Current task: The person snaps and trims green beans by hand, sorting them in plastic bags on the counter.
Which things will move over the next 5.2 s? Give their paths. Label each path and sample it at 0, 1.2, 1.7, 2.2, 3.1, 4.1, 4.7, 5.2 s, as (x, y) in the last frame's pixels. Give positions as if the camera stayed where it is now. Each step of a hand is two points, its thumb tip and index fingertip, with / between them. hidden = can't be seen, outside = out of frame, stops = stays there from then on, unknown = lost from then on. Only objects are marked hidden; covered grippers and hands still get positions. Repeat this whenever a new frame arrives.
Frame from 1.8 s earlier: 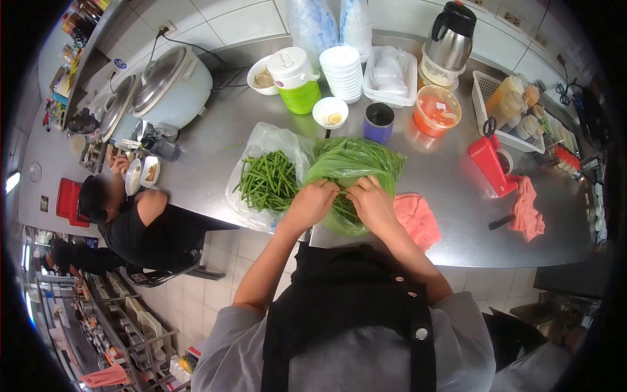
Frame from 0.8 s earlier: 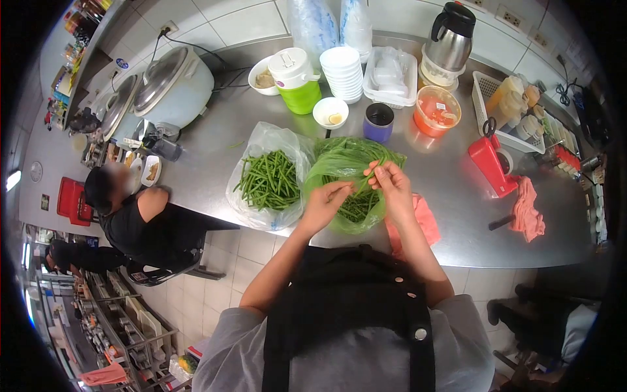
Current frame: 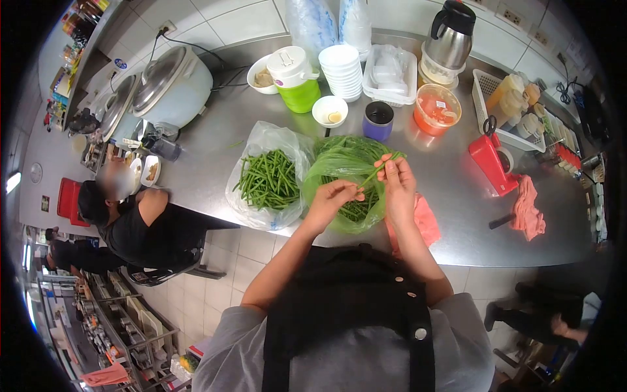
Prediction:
green bean: hidden hidden (347, 188) (341, 188) (366, 175) hidden hidden hidden
green bean: hidden hidden hidden hidden hidden hidden (354, 193) (361, 178)
left hand: (353, 187)/(359, 189) (335, 191)/(337, 184) (330, 190)/(332, 185) (332, 180)/(337, 179) (349, 199)/(349, 192) (341, 195)/(344, 184) (345, 194)/(342, 191) (345, 186)/(352, 190)
right hand: (390, 162)/(382, 159) (349, 200)/(351, 193) (359, 196)/(359, 190) (350, 186)/(347, 188) (373, 166)/(369, 166) (363, 200)/(363, 194) (367, 195)/(366, 187) (365, 177)/(362, 173)

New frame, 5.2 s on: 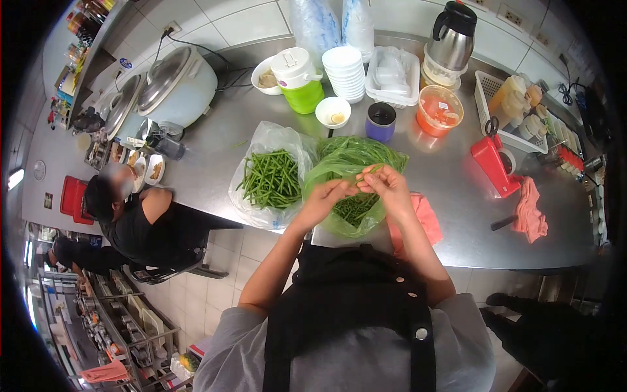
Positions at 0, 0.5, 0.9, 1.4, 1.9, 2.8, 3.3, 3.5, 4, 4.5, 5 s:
left hand: (347, 186)/(354, 189) (351, 200)/(351, 195) (331, 198)/(330, 193) (339, 197)/(341, 190) (347, 192)/(346, 182) (330, 178)/(339, 179) (348, 195)/(354, 194) (347, 195)/(350, 196) (332, 191)/(336, 181) (326, 179)/(337, 167) (339, 190)/(341, 185)
right hand: (367, 176)/(364, 173) (359, 186)/(356, 181) (319, 169)/(319, 166) (373, 197)/(369, 194) (380, 189)/(373, 180) (353, 191)/(351, 192) (362, 174)/(359, 176) (362, 174)/(360, 176) (311, 175)/(307, 170) (354, 192)/(360, 189) (354, 193)/(353, 186)

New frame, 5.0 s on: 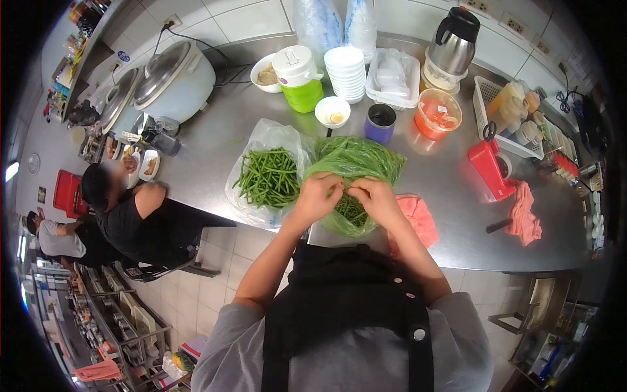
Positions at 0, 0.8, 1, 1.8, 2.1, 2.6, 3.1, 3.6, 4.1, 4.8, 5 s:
green bean: (346, 189) (362, 178) (356, 185) hidden hidden hidden hidden hidden hidden hidden hidden
green bean: hidden hidden hidden hidden hidden (345, 195) (346, 193) (365, 194) hidden hidden hidden
left hand: (338, 190)/(341, 185) (347, 197)/(352, 201) (342, 199)/(344, 204) (319, 201)/(321, 195) (325, 192)/(327, 187) (335, 200)/(335, 197) (338, 199)/(343, 199) (349, 213)/(351, 208) (348, 211)/(350, 197) (234, 149)/(232, 147) (234, 141)/(233, 137)
right hand: (353, 193)/(353, 186) (371, 163)/(363, 164) (366, 169)/(359, 171) (345, 192)/(340, 189) (346, 186)/(341, 180) (355, 199)/(355, 195) (357, 185)/(352, 185) (369, 171)/(364, 172) (277, 186)/(267, 172) (337, 202)/(333, 196) (337, 204)/(333, 197)

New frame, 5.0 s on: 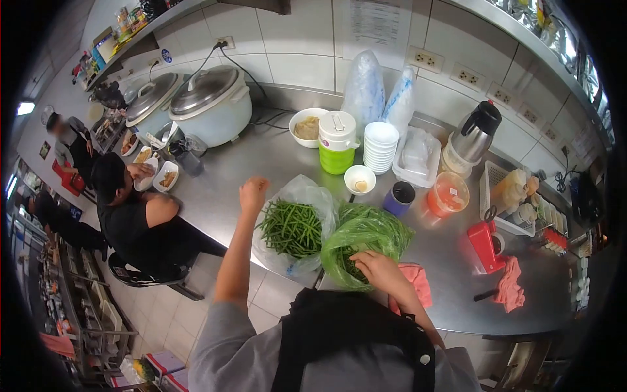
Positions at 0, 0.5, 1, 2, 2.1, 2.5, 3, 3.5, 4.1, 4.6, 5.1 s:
green bean: hidden hidden hidden (359, 246) (372, 242) (374, 250) (338, 226) hidden hidden hidden hidden
left hand: (267, 186)/(266, 181) (247, 200)/(242, 195) (347, 250)/(349, 243) (342, 243)/(343, 244) (351, 246)/(354, 247) (362, 260)/(363, 256) (355, 262)/(358, 254) (342, 260)/(348, 243) (346, 256)/(346, 253) (350, 248)/(354, 248) (359, 265)/(358, 265)
right hand: (358, 266)/(354, 259) (370, 239)/(370, 227) (369, 247)/(371, 242) (370, 246)/(366, 247) (388, 235)/(379, 237) (387, 235)/(380, 235) (346, 234)/(341, 218) (349, 263)/(353, 260) (378, 260)/(378, 256) (375, 245)/(368, 246) (380, 241)/(375, 239)

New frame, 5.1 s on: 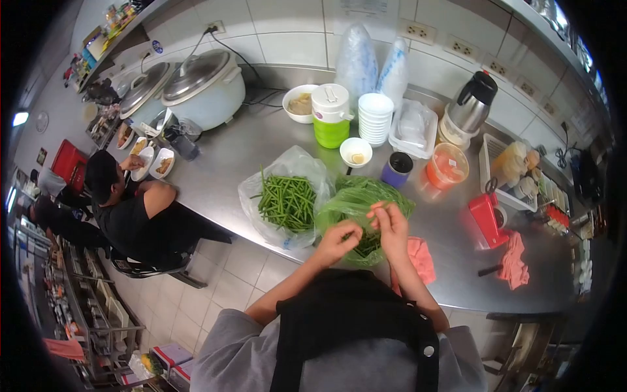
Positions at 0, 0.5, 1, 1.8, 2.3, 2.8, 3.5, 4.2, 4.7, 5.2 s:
green bean: hidden hidden (351, 237) (366, 221) hidden hidden hidden hidden hidden hidden
left hand: (358, 236)/(358, 236) (332, 233)/(336, 226) (342, 239)/(343, 234) (356, 227)/(362, 228) (348, 232)/(351, 229) (339, 235)/(342, 230) (351, 230)/(351, 226) (347, 223)/(352, 221) (353, 230)/(353, 228) (347, 232)/(348, 228)
right hand: (378, 210)/(373, 208) (343, 228)/(344, 225) (358, 244)/(359, 238) (375, 212)/(374, 207) (338, 204)/(336, 193) (348, 245)/(353, 240) (377, 236)/(379, 233) (372, 216)/(365, 214) (368, 219)/(365, 215) (330, 207)/(325, 197)

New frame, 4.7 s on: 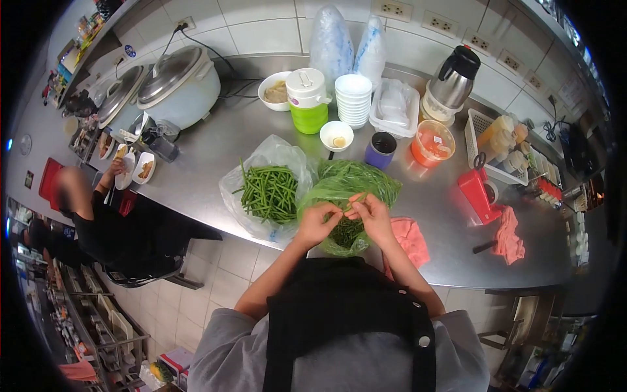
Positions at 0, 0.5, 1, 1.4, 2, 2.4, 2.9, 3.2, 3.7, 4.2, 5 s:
green bean: hidden hidden hidden hidden (349, 215) (349, 212) (349, 214) (355, 210) (352, 210) (335, 209) (352, 204)
left hand: (339, 216)/(339, 214) (333, 218)/(334, 214) (337, 221)/(342, 214) (350, 221)/(354, 213) (342, 220)/(340, 215) (343, 213)/(345, 210) (344, 218)/(342, 216) (343, 214)/(347, 214) (347, 215)/(348, 210) (340, 223)/(343, 218) (339, 223)/(341, 224)
right hand: (354, 203)/(350, 200) (309, 196)/(302, 185) (373, 210)/(368, 203) (369, 219)/(368, 212) (359, 221)/(362, 219) (352, 219)/(352, 211) (351, 223)/(357, 210) (360, 203)/(360, 202) (354, 208)/(356, 208) (335, 203)/(336, 200) (346, 197)/(346, 194)

